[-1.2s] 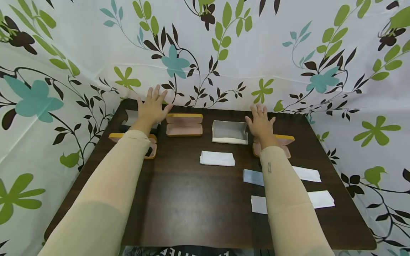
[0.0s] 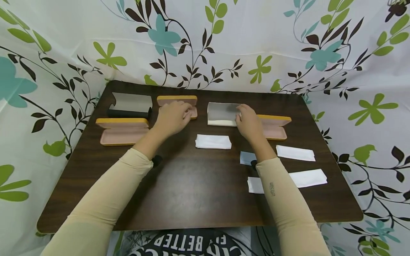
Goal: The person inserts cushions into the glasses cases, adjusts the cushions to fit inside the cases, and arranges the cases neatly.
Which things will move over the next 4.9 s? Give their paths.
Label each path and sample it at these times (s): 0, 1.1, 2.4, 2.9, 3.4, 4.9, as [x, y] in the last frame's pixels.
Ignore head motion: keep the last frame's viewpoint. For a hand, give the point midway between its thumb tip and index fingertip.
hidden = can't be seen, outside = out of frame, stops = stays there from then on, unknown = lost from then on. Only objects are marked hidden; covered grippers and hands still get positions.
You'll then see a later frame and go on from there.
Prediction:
folded white cloth: [213, 142] [213, 141] [212, 140] [211, 139] [210, 139] [213, 132]
left hand: [188, 111] [199, 142] [199, 145] [195, 140] [193, 142] [198, 128]
right hand: [236, 111] [225, 143] [224, 147] [227, 141] [225, 142] [225, 131]

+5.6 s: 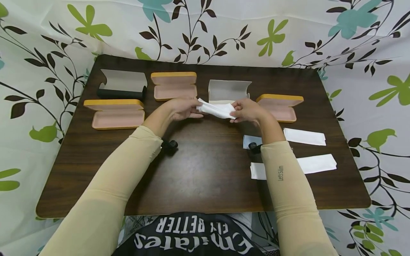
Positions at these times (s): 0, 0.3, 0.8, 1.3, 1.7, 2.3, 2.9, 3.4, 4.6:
folded white cloth: [217, 110] [219, 102] [225, 94] [229, 92] [229, 93] [226, 93] [221, 93] [221, 93] hidden
left hand: [201, 103] [201, 96] [208, 87] [213, 87] [213, 86] [213, 95] [209, 101] [208, 107] [205, 123]
right hand: [228, 112] [231, 107] [237, 95] [242, 90] [243, 90] [237, 96] [234, 80] [230, 91] [233, 109]

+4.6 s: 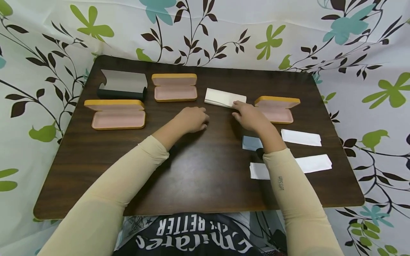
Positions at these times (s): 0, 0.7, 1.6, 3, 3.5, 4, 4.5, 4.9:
folded light blue cloth: [253, 144] [253, 144] [264, 144] [204, 116] [183, 101] [172, 91] stops
left hand: [206, 124] [231, 130] [245, 137] [189, 108] [168, 95] [154, 86] [150, 85] [153, 83]
right hand: [232, 110] [278, 142] [276, 145] [222, 114] [204, 97] [191, 89] [189, 86] [188, 86]

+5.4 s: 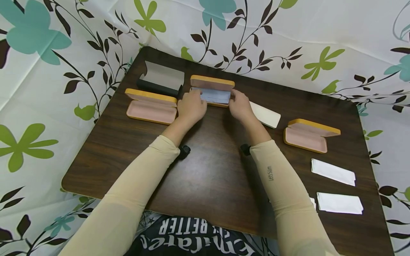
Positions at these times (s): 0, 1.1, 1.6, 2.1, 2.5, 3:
left hand: [200, 94] [200, 101] [200, 94] [199, 85] [196, 109] [207, 108]
right hand: [230, 93] [222, 103] [229, 88] [226, 88] [222, 108] [230, 110]

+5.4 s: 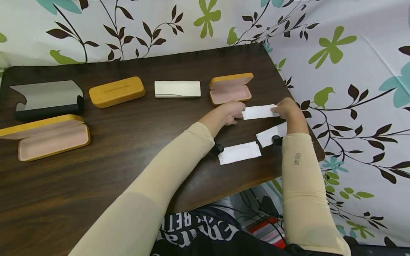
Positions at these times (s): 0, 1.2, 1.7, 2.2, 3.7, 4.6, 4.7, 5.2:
folded white cloth: [261, 112] [259, 113] [256, 111] [255, 111] [232, 85] [231, 95] stops
left hand: [241, 107] [244, 112] [241, 109] [239, 109] [213, 79] [211, 94] [211, 94] [210, 90]
right hand: [275, 109] [272, 110] [272, 107] [268, 106] [248, 75] [247, 86] stops

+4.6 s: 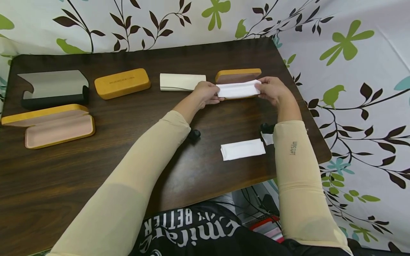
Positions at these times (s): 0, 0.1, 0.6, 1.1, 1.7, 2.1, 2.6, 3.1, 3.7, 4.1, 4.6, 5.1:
yellow glasses case: [238, 79] [238, 79] [238, 79] [238, 79] [238, 79] [238, 79] [238, 79] [240, 84] [236, 92] [235, 95] stops
left hand: [217, 89] [218, 89] [216, 85] [219, 86] [223, 93] [221, 97] [227, 100] [224, 83] [222, 84] [222, 101] [217, 109] [226, 147]
right hand: [255, 82] [255, 83] [256, 81] [254, 83] [243, 90] [239, 92] [241, 92] [258, 74] [250, 77] [249, 90] [250, 97] [249, 117]

